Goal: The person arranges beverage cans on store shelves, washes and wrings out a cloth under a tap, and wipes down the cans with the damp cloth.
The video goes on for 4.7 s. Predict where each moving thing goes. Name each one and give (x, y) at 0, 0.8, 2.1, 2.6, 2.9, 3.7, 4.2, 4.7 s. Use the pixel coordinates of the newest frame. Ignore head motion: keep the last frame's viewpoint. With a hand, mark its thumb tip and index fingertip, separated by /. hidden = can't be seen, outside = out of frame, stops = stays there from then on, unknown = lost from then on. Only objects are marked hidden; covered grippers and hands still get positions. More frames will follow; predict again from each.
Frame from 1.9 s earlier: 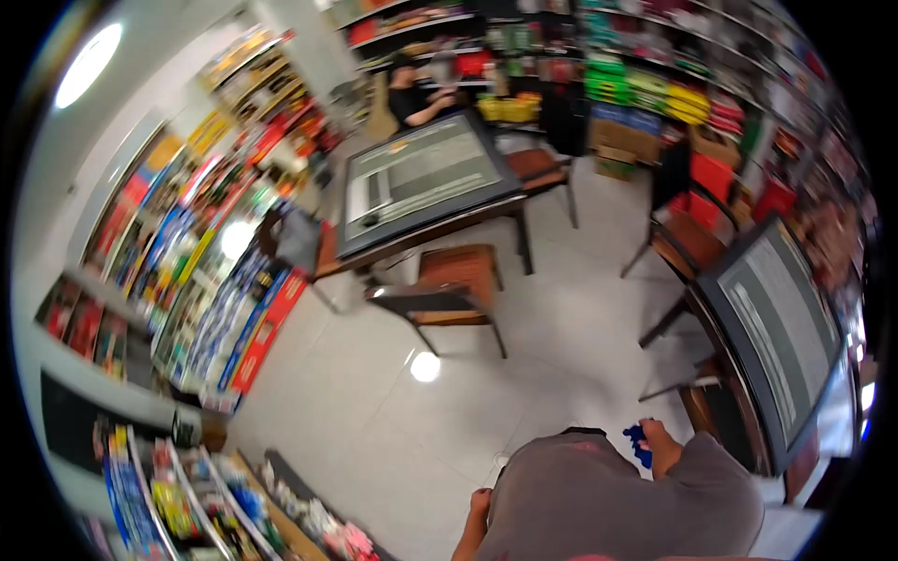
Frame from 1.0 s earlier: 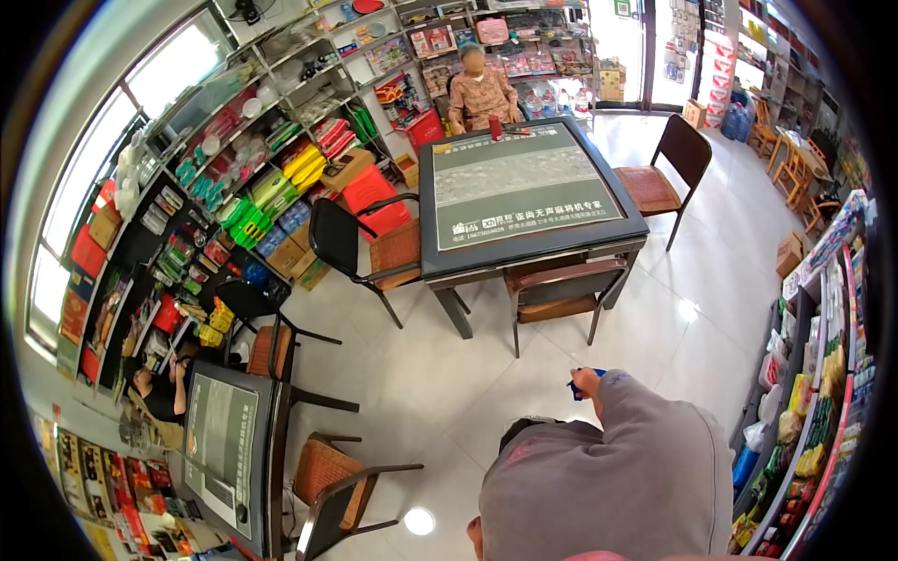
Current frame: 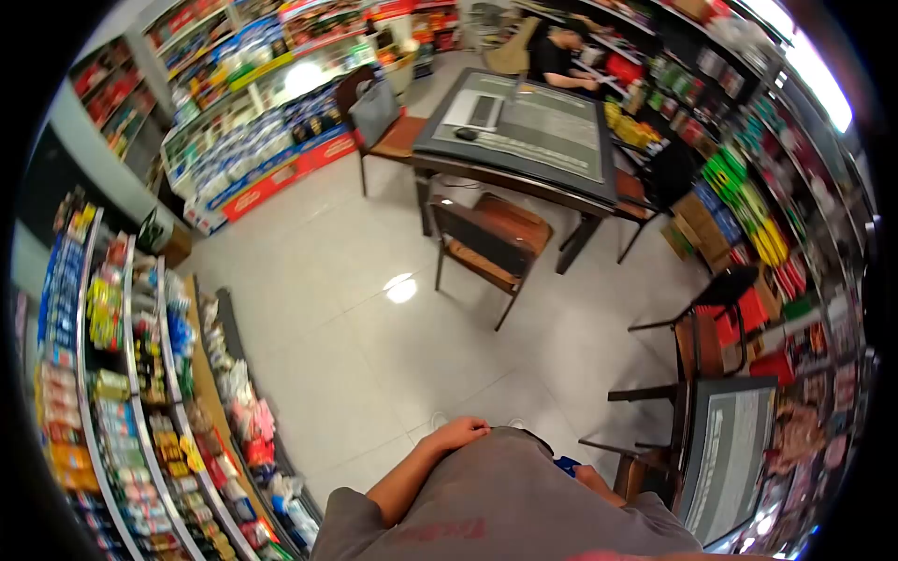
blue cloth: (565, 466) (447, 302) (344, 185) (341, 137) hidden hidden (438, 77) (494, 24)
left hand: (489, 433)/(487, 432) (334, 341)/(346, 338) (262, 128)/(260, 130) (298, 87)/(299, 90) (330, 66)/(331, 69) (394, 58)/(394, 60) (435, 43)/(435, 46) (434, 31)/(434, 34)
right hand: (579, 463)/(578, 469) (473, 329)/(472, 339) (346, 184)/(345, 188) (333, 139)/(331, 144) (310, 127)/(307, 134) (347, 98)/(346, 101) (441, 76)/(442, 78) (482, 25)/(482, 28)

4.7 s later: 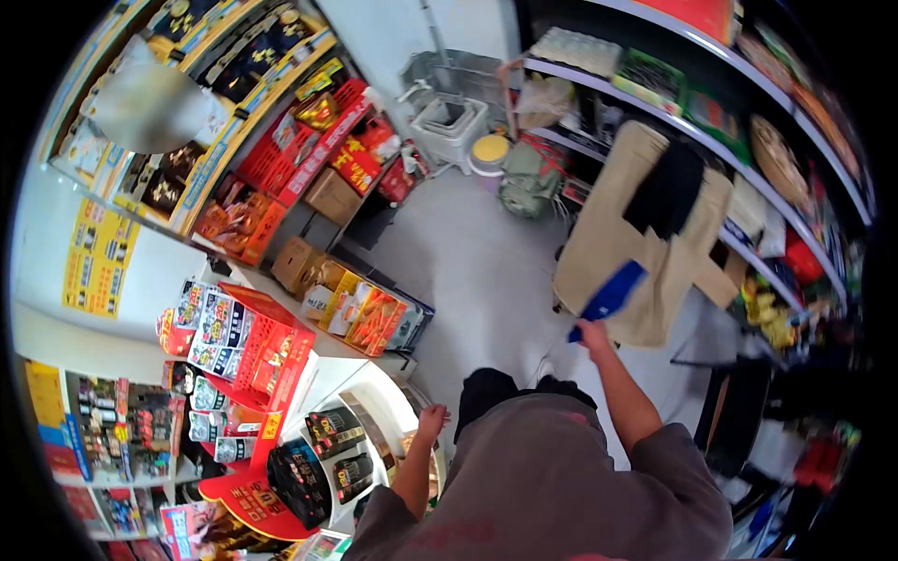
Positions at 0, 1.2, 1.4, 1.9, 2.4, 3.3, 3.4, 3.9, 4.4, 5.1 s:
blue cloth: (609, 296) (414, 85) (411, 87) (437, 99) (434, 95) (447, 110) (442, 105) (429, 111) (442, 105) (439, 104)
left hand: (443, 406)/(446, 409) (415, 82)/(415, 88) (413, 75)/(412, 79) (421, 82)/(421, 79) (424, 81)/(421, 80) (441, 111)/(446, 115) (439, 107)/(444, 110) stops
right hand: (576, 322)/(576, 323) (423, 93)/(420, 80) (415, 90)/(415, 91) (442, 96)/(440, 96) (441, 92)/(437, 92) (439, 106)/(445, 108) (435, 102)/(440, 105) (431, 105)/(436, 104) (444, 105)/(442, 113) (433, 106)/(438, 107)

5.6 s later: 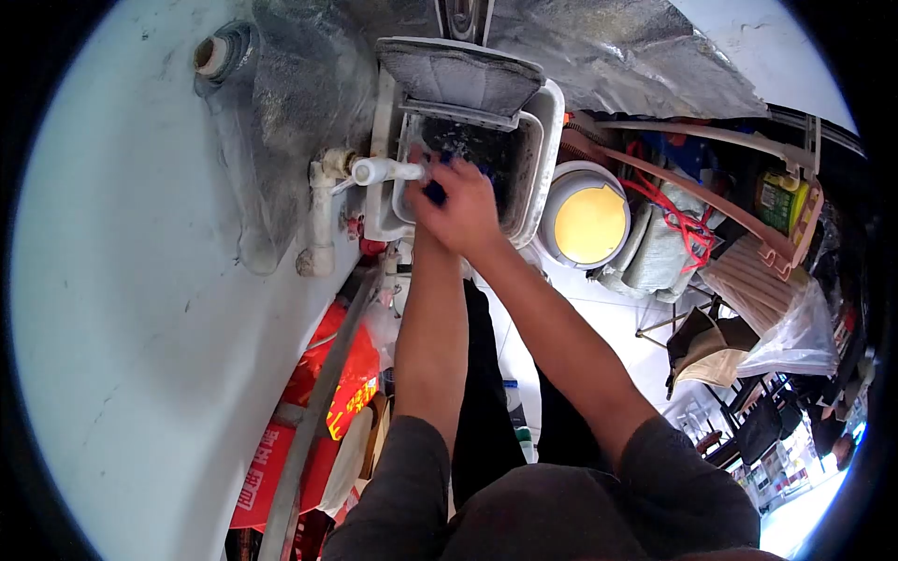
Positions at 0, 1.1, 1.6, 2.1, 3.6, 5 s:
blue cloth: (438, 187) (439, 217) (443, 201) (450, 179) (478, 214) hidden
white plastic tap handle: (361, 174) (361, 174) (361, 174) (339, 175) (348, 171) (348, 171)
left hand: (409, 157)/(435, 157) (410, 156)/(427, 149) (413, 177)/(439, 163) (420, 183)/(434, 168) (467, 151)/(477, 147) (458, 174)/(464, 179)
right hand: (424, 191)/(428, 176) (431, 263)/(440, 255) (429, 156)/(442, 152) (330, 215)/(325, 188) (471, 175)/(476, 169) (454, 217)/(457, 209)

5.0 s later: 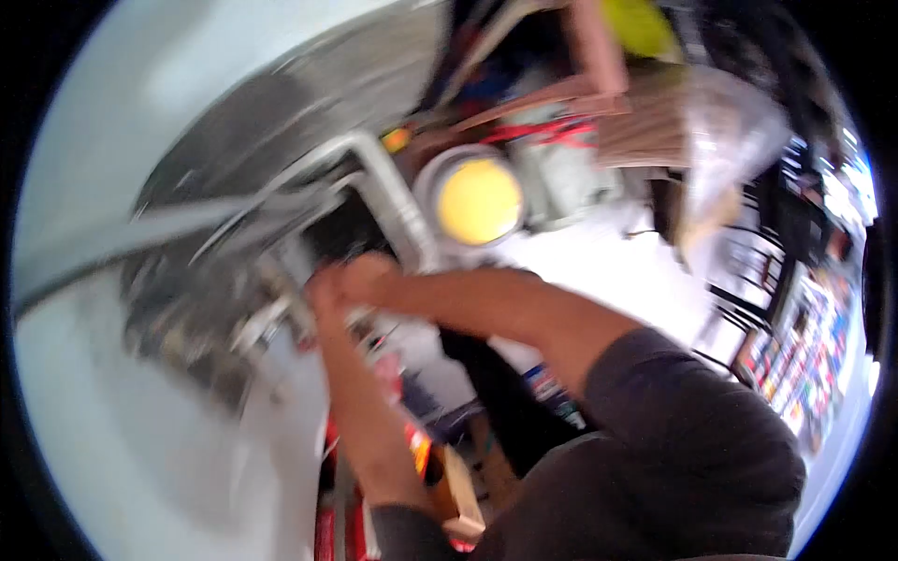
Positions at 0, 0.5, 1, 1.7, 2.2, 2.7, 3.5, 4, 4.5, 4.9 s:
blue cloth: hidden hidden (368, 281) (355, 280) (347, 279) hidden hidden (223, 455) (651, 298) (697, 425)
left hand: (336, 259)/(343, 260) (302, 267)/(327, 256) (303, 242)/(327, 271) (266, 416)/(284, 397) (311, 237)/(314, 237) (272, 263)/(276, 261) (176, 354)/(194, 338) (144, 383)/(175, 383) (281, 352)/(278, 318) (493, 363)/(466, 319)
right hand: (346, 297)/(347, 288) (350, 304)/(322, 259) (379, 244)/(369, 309) (346, 412)/(350, 447) (362, 310)/(364, 304) (332, 313)/(334, 289) (253, 486)/(264, 457) (275, 526)/(251, 493) (648, 335)/(626, 305) (692, 431)/(685, 433)

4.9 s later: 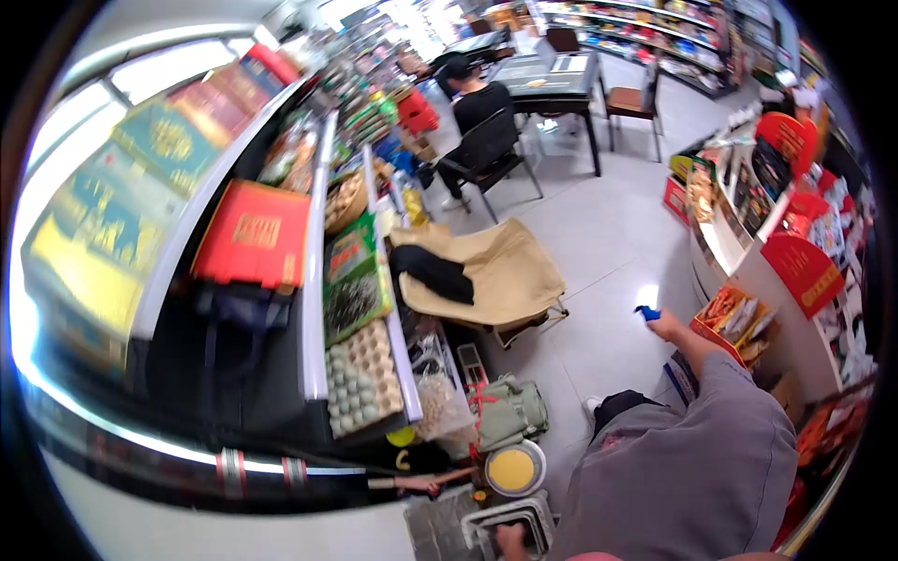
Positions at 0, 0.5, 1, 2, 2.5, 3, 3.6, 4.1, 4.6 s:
blue cloth: (647, 313) (572, 302) (629, 193) (626, 53) (630, 39) (644, 18) (642, 24) (647, 15) (648, 16)
left hand: (517, 524)/(504, 526) (574, 298)/(579, 303) (609, 196)/(611, 196) (643, 60)/(645, 59) (637, 42)/(639, 41) (641, 18)/(646, 14) (649, 27)/(640, 21) (652, 14)/(652, 14) (649, 6)/(647, 5)
right hand: (648, 325)/(658, 320) (585, 305)/(579, 298) (643, 189)/(639, 190) (630, 49)/(626, 48) (632, 34)/(628, 33) (651, 19)/(648, 21) (644, 22)/(640, 26) (649, 11)/(646, 13) (653, 19)/(651, 20)

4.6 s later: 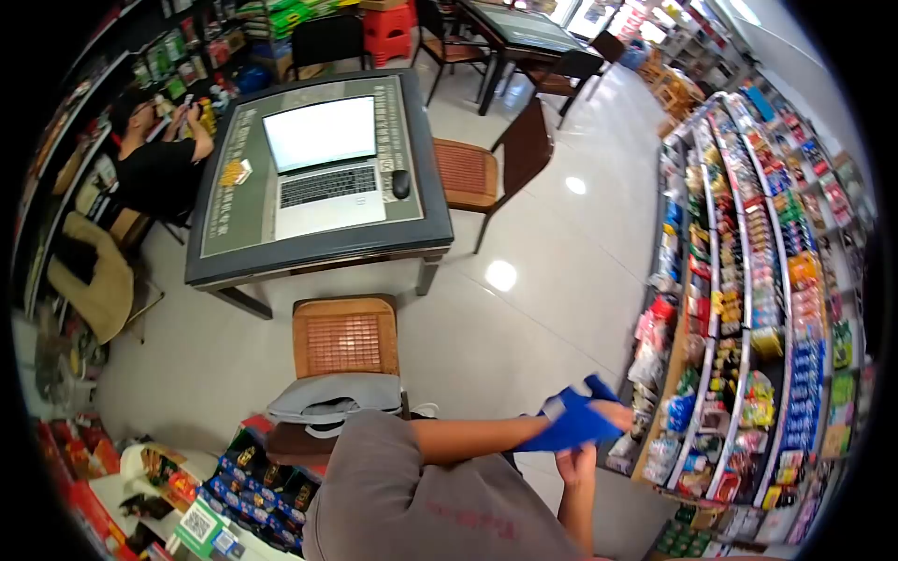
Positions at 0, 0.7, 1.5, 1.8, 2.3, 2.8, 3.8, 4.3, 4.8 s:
blue cloth: (572, 421) (658, 313) (704, 190) (718, 158) (700, 127) (725, 128) (752, 143) (763, 156) (764, 152)
left hand: (603, 446)/(624, 429) (672, 286)/(667, 289) (698, 176)/(695, 177) (699, 155)/(699, 154) (683, 115)/(684, 119) (704, 122)/(704, 125) (749, 138)/(754, 143) (762, 151)/(762, 155) (760, 146)/(763, 148)
right hand: (579, 432)/(571, 423) (631, 301)/(625, 299) (697, 186)/(696, 180) (710, 152)/(712, 151) (694, 117)/(693, 112) (723, 127)/(726, 126) (753, 145)/(755, 146) (761, 153)/(762, 156) (763, 149)/(767, 152)

